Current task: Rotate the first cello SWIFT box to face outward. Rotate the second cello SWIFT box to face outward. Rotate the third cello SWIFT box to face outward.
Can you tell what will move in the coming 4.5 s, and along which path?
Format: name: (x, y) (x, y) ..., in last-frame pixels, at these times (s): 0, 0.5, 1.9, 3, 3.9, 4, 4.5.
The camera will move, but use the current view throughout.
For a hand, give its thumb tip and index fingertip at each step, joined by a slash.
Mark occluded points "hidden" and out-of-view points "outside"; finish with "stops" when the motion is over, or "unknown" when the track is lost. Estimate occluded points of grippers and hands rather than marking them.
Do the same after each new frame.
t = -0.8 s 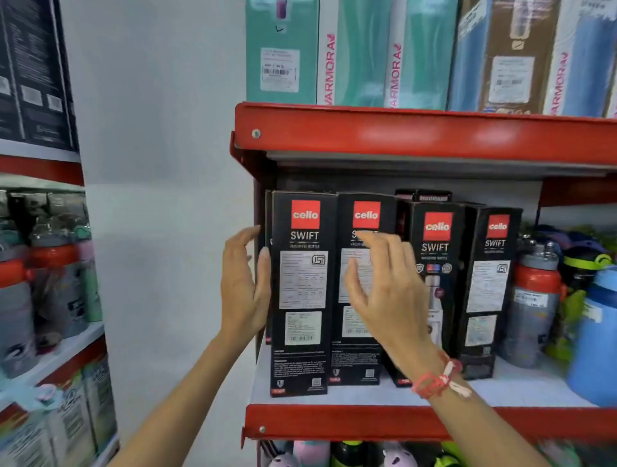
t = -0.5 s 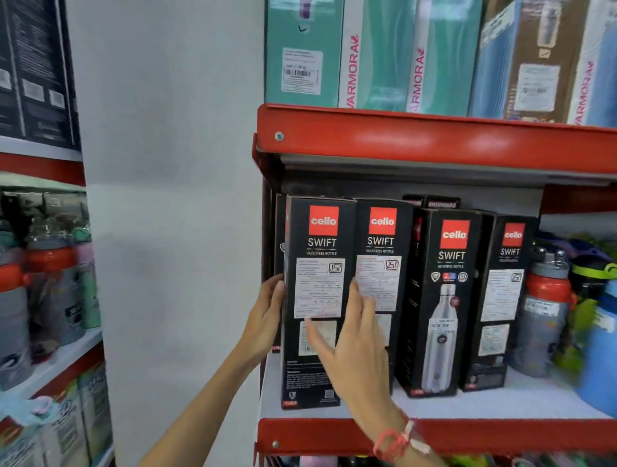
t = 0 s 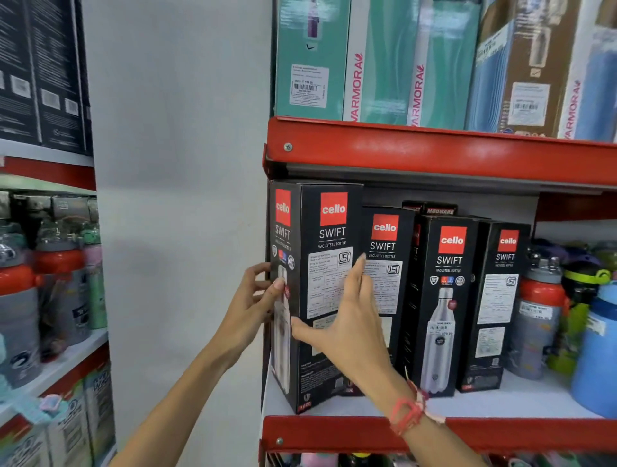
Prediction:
black cello SWIFT bottle box: (314, 295) (304, 303) stops
black cello SWIFT bottle box: (383, 299) (383, 299) (405, 310) (383, 301) stops
black cello SWIFT bottle box: (494, 306) (494, 306) (494, 306) (494, 306) (528, 302) (523, 304) (491, 303)
left hand: (282, 280)/(278, 264) (292, 314)/(274, 251) (404, 324)/(383, 282) (433, 300)/(422, 272) (548, 336)/(495, 280) (535, 336)/(483, 282) (488, 331)/(458, 288)
right hand: (286, 319)/(361, 250) (307, 303)/(329, 246) (426, 319)/(451, 235) (489, 269)/(499, 254) (567, 314)/(543, 258) (550, 309)/(528, 262) (499, 303)/(506, 264)

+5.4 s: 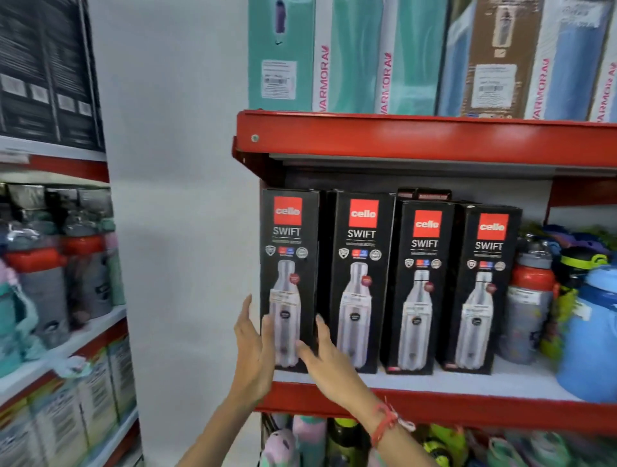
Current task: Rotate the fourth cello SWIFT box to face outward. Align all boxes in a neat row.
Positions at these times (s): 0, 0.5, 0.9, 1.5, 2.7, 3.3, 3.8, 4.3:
black cello SWIFT bottle box: (419, 287) (419, 287) (419, 287) (419, 287) (419, 287) (435, 297) stops
black cello SWIFT bottle box: (481, 289) (481, 289) (481, 289) (481, 289) (481, 289) (481, 289) (481, 289) (503, 299)
left hand: (269, 315)/(251, 292) (243, 353)/(252, 316) (264, 347)/(266, 322) (351, 328)/(331, 307) (446, 341)/(399, 318) (433, 361)/(409, 337) (530, 355)/(484, 322) (534, 357)/(472, 331)
right hand: (295, 339)/(313, 309) (281, 352)/(320, 307) (326, 348)/(338, 315) (369, 343)/(382, 312) (445, 334)/(449, 309) (467, 366)/(464, 328) (514, 335)/(511, 316) (533, 357)/(533, 321)

